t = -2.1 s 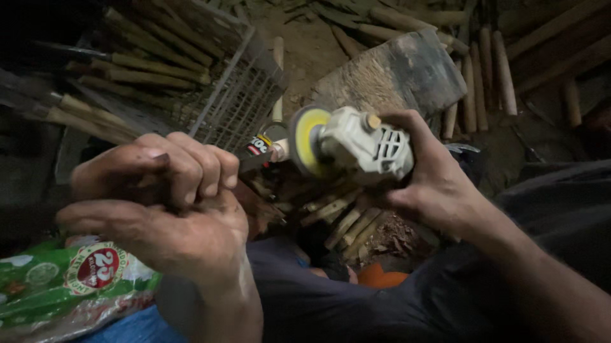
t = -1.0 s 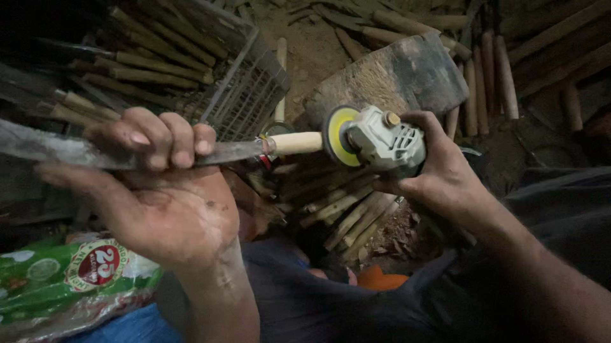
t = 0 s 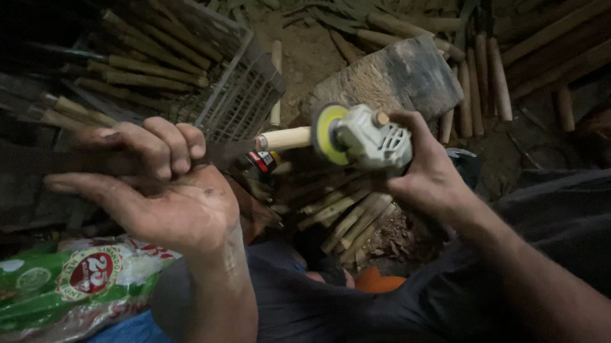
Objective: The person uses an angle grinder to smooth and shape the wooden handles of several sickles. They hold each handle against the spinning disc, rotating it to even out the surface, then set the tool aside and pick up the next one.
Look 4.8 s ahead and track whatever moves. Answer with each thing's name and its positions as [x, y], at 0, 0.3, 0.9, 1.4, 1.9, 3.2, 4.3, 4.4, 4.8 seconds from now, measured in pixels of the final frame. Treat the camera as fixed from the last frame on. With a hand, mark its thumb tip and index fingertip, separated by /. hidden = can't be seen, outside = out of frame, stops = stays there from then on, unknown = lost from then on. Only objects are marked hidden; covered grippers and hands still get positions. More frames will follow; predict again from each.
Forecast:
sickle with wooden handle: [265, 142] [263, 145] [263, 149] [264, 152] [267, 154] [265, 153] [252, 142] stops
left hand: [64, 198]/[137, 152] [51, 202]/[143, 170] [50, 215]/[135, 171] [95, 185]/[131, 160] [101, 191]/[132, 165] [123, 174]/[132, 163] [110, 149]/[136, 138] [113, 153]/[137, 136] [86, 164]/[137, 151]
right hand: [364, 188]/[381, 122] [364, 178]/[390, 114] [359, 198]/[379, 124] [359, 191]/[380, 120] [353, 192]/[375, 118] [358, 197]/[370, 129] [357, 189]/[386, 119] [359, 181]/[385, 113] [357, 185]/[385, 114]

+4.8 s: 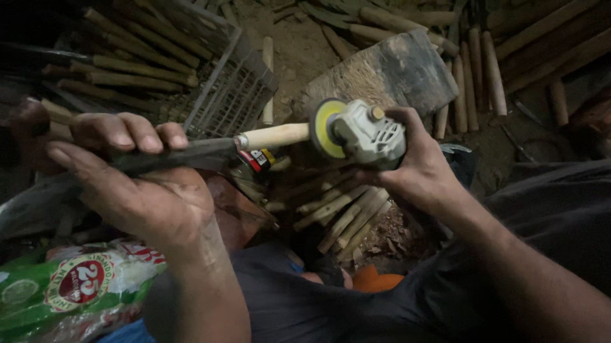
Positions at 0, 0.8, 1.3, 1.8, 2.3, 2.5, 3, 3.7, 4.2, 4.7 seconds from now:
angle grinder with yellow disc: [367, 134] [364, 133] [368, 136] [422, 110] [454, 101] [473, 78] [447, 83] [437, 94] [447, 89] [463, 78]
sickle with wooden handle: [244, 141] [252, 137] [250, 135] [262, 130] [237, 115] [260, 114] [256, 136] [236, 119] [239, 140] [109, 97]
left hand: [64, 163]/[120, 149] [95, 166]/[85, 136] [85, 172]/[75, 146] [271, 111]/[258, 72] [221, 102]/[236, 104] [260, 123]/[251, 101] [250, 162]/[272, 140] [238, 145]/[253, 119] [272, 152]/[237, 112] [141, 97]/[95, 71]
right hand: [352, 181]/[379, 109] [347, 184]/[373, 108] [358, 174]/[382, 109] [401, 162]/[440, 95] [425, 156]/[475, 83] [441, 139]/[497, 56] [425, 155]/[467, 46] [422, 150]/[449, 66] [429, 147]/[463, 63] [442, 136]/[487, 54]

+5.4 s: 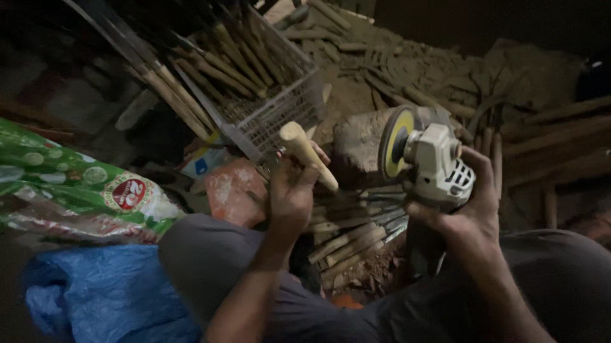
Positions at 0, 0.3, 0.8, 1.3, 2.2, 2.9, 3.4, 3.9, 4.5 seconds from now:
angle grinder with yellow disc: [436, 166] [489, 159] [470, 165] [399, 187] [369, 195] [367, 195] [373, 188] [365, 200] [382, 189]
sickle with wooden handle: [328, 181] [314, 169] [368, 142] [334, 153] [362, 143] [369, 148] [371, 150] [373, 154] [368, 145]
left hand: [316, 162]/[315, 144] [270, 158]/[261, 136] [329, 154]/[311, 122] [322, 169]/[318, 149] [328, 166]/[317, 150] [331, 174]/[321, 158] [329, 173]/[318, 156] stops
right hand: [410, 208]/[453, 150] [455, 208]/[508, 144] [431, 208]/[491, 145] [383, 240]/[419, 167] [385, 212]/[388, 174] [356, 249]/[389, 171] [361, 240]/[397, 171] [355, 249]/[385, 173] [368, 235]/[404, 167]

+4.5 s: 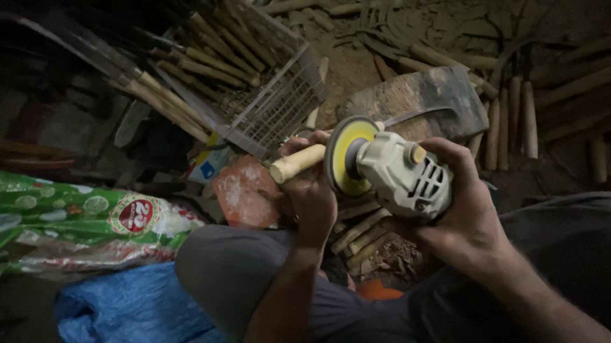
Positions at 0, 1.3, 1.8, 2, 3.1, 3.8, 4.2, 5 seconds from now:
angle grinder with yellow disc: [399, 173] [425, 186] [420, 168] [403, 169] [396, 180] [395, 173] [398, 176] [392, 179]
sickle with wooden handle: [377, 127] [323, 168] [338, 169] [322, 162] [319, 163] [318, 160] [319, 159] [311, 159]
left hand: [335, 162]/[321, 146] [339, 159]/[325, 138] [317, 162]/[319, 153] [333, 174]/[339, 150] [333, 175]/[336, 159] [332, 182]/[331, 176] [338, 187]/[336, 176] [320, 174]/[325, 152]
right hand: [390, 226]/[421, 144] [412, 249]/[459, 151] [400, 227]/[444, 141] [390, 221]/[426, 145] [393, 237]/[412, 153] [387, 227]/[414, 152] [390, 230]/[413, 151] [386, 234]/[411, 158]

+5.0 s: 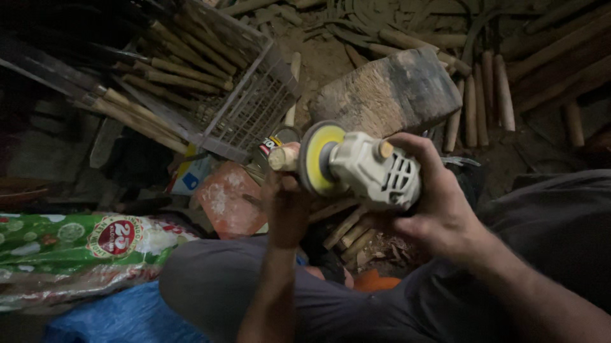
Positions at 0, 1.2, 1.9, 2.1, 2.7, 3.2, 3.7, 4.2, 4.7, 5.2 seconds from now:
angle grinder with yellow disc: [369, 169] [373, 158] [369, 162] [363, 170] [367, 164] [365, 172] [370, 163] [383, 156] [378, 165] [369, 167]
sickle with wooden handle: [288, 158] [296, 159] [289, 162] [285, 161] [291, 163] [287, 160] [293, 161] [312, 173] [310, 193] [288, 171]
left hand: [298, 172]/[302, 150] [314, 174]/[303, 148] [297, 175]/[291, 150] [299, 180]/[292, 156] [303, 185]/[303, 165] [304, 177]/[304, 162] [300, 179]/[292, 147] [302, 174]/[298, 160] [276, 190]/[276, 168] [295, 188]/[285, 165]
right hand: [369, 225]/[387, 145] [369, 216]/[389, 134] [369, 219]/[385, 141] [364, 224]/[377, 143] [369, 220]/[383, 143] [365, 227]/[379, 145] [369, 217]/[386, 142] [374, 215]/[397, 133] [371, 225]/[389, 140] [368, 227]/[387, 142]

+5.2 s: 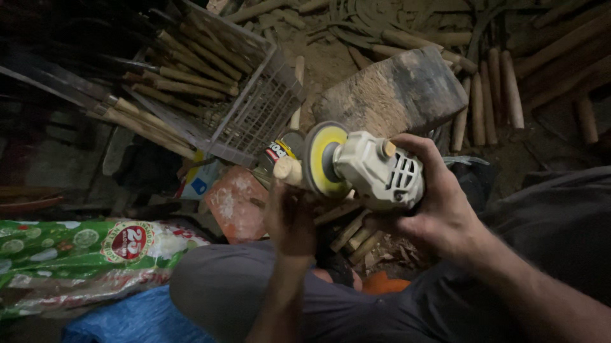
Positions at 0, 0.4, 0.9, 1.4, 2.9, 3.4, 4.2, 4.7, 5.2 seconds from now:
angle grinder with yellow disc: [374, 169] [371, 176] [371, 173] [390, 158] [381, 173] [382, 168] [389, 161] [430, 161] [413, 180]
sickle with wooden handle: [294, 174] [294, 173] [293, 172] [335, 190] [306, 168] [308, 167] [313, 164] [317, 172] [270, 181]
left hand: [301, 191]/[291, 168] [307, 193]/[305, 181] [303, 190]/[307, 179] [314, 167]/[311, 158] [320, 181]/[318, 163] [321, 184]/[320, 180] [320, 177]/[321, 159] [337, 181]/[331, 162] [351, 193]/[346, 157]
right hand: [374, 229]/[391, 144] [376, 237]/[383, 147] [371, 232]/[384, 150] [379, 211]/[405, 135] [375, 226]/[395, 147] [378, 221]/[397, 143] [379, 215]/[406, 140] [421, 219]/[442, 134] [411, 234]/[429, 153]

